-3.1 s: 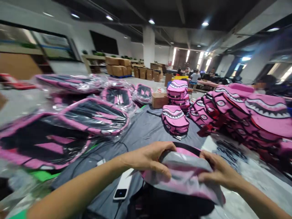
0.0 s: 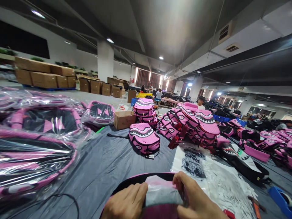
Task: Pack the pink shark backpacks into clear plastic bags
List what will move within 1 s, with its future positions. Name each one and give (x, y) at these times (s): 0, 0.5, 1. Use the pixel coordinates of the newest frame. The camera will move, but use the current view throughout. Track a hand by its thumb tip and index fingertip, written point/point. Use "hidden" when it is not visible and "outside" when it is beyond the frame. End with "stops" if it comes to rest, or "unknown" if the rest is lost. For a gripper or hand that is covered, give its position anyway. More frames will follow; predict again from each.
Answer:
pink shark backpack: (153, 202) (144, 198) (141, 204)
translucent white plastic bag: (162, 192) (158, 198) (155, 194)
right hand: (174, 198)/(173, 188) (165, 195)/(171, 198) (168, 186)/(173, 188)

